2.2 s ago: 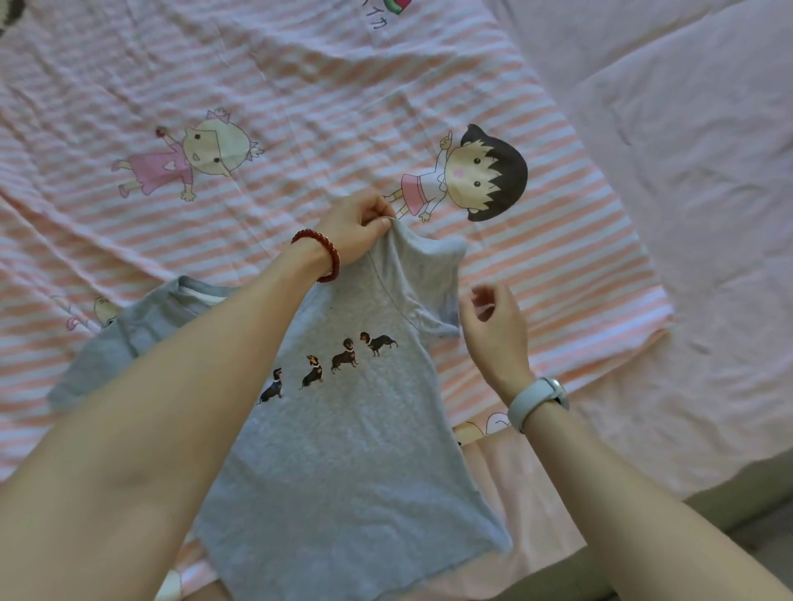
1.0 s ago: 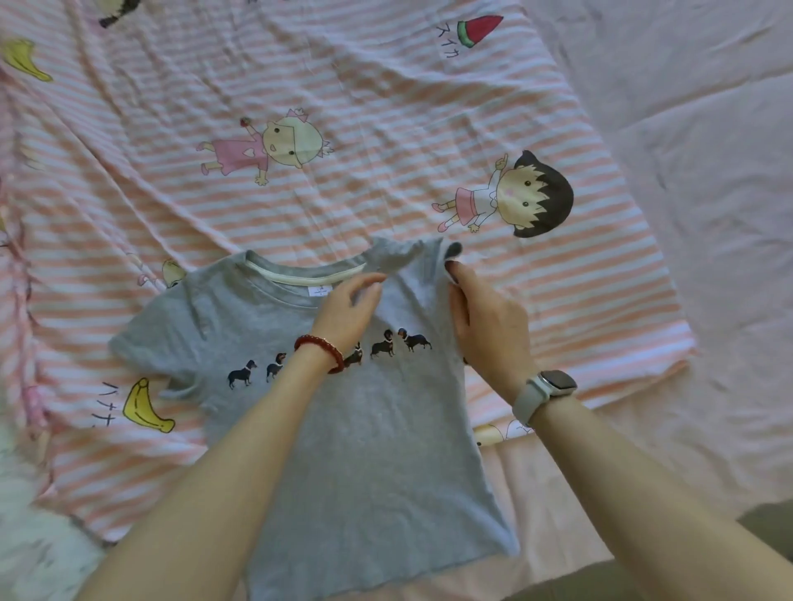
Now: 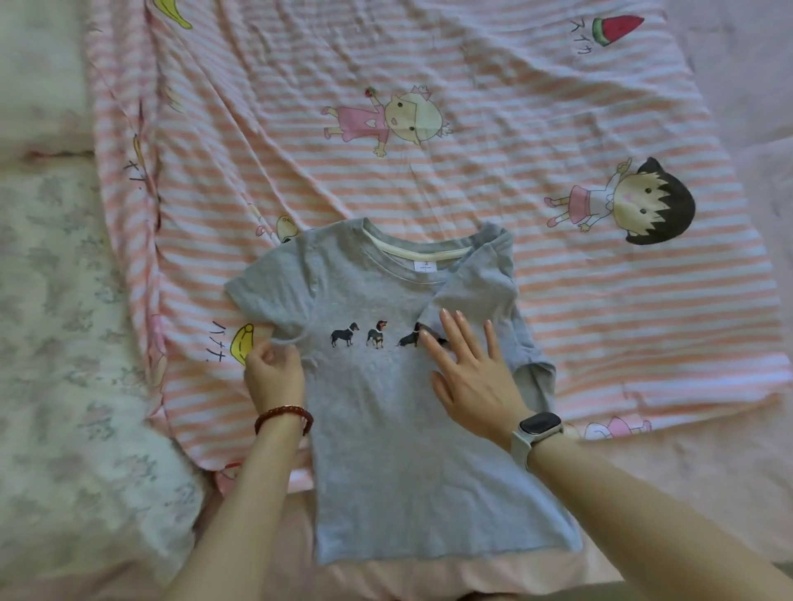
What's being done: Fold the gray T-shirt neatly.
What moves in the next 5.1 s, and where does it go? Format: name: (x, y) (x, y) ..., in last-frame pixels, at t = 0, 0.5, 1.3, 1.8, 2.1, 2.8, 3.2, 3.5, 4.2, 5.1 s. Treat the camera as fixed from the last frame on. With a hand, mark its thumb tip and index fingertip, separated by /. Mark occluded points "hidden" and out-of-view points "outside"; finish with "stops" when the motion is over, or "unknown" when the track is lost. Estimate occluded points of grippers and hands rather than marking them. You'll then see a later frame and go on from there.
gray T-shirt: (415, 390) (400, 393) (430, 392) (434, 380) (442, 359) (440, 431) (434, 438) (434, 434) (470, 458) (471, 242)
left hand: (288, 345)/(280, 344) (326, 312)/(319, 284) (379, 265)/(370, 255) (385, 241)/(368, 227) (371, 213)/(371, 203) (351, 431)/(360, 421) (344, 521)/(359, 518) (349, 450)/(317, 421) (360, 394)/(350, 400) (450, 291)/(449, 253)
right hand: (436, 372)/(431, 340) (432, 331)/(418, 321) (462, 317)/(458, 306) (484, 248)/(489, 232) (508, 216)/(518, 219) (534, 414)/(538, 407) (522, 523)/(517, 518) (512, 469)/(522, 449) (590, 394)/(596, 407) (583, 269)/(591, 257)

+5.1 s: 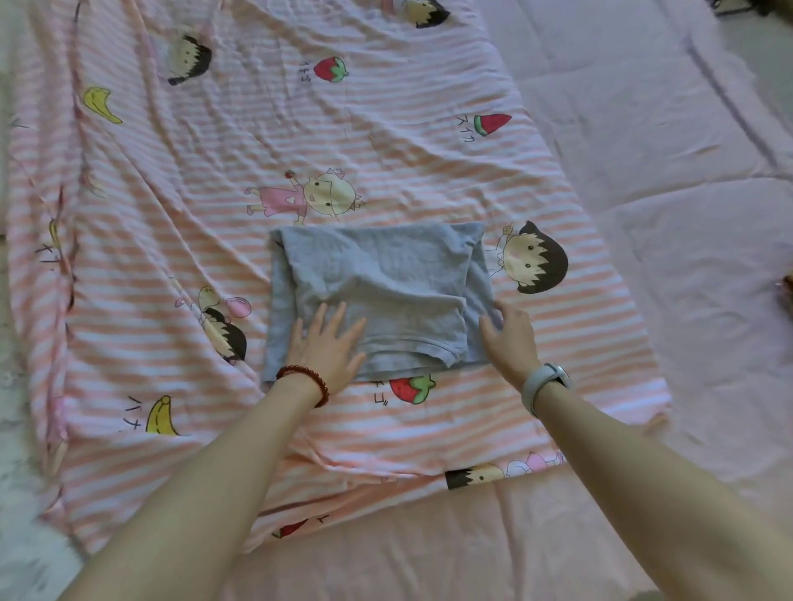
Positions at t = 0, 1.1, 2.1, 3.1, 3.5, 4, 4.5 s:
gray T-shirt: (382, 300) (381, 296) (335, 292) (322, 334) (364, 390) (386, 454) outside
left hand: (364, 347)/(363, 311) (464, 282)/(455, 252) (292, 319)/(307, 318) (299, 339)/(289, 336) (314, 339)/(295, 309) (327, 369)/(314, 396) outside
right hand: (480, 317)/(489, 305) (476, 354)/(475, 364) (358, 289)/(348, 257) (363, 353)/(372, 345) (425, 426)/(440, 423) (469, 452)/(465, 469) outside

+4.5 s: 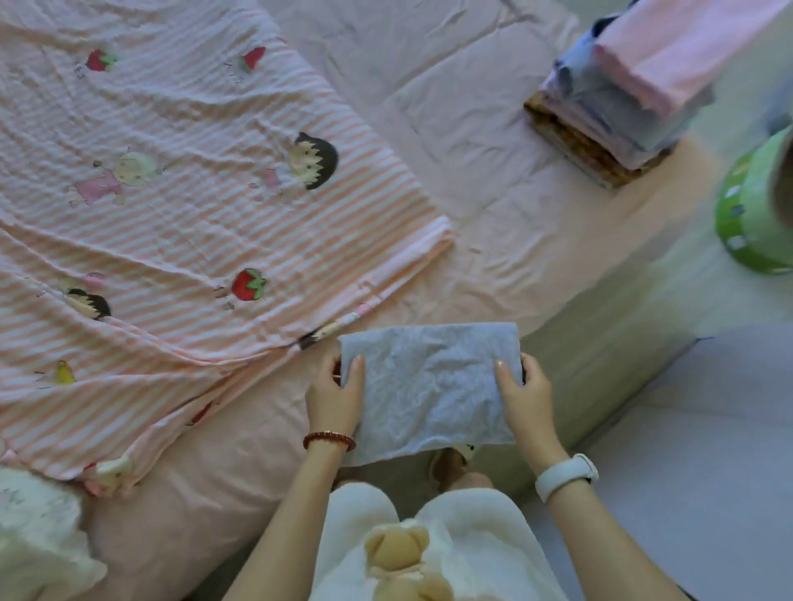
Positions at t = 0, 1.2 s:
gray T-shirt: (430, 387) (700, 4)
left hand: (358, 355)/(362, 361) (634, 15)/(617, 12)
right hand: (497, 355)/(492, 356) outside

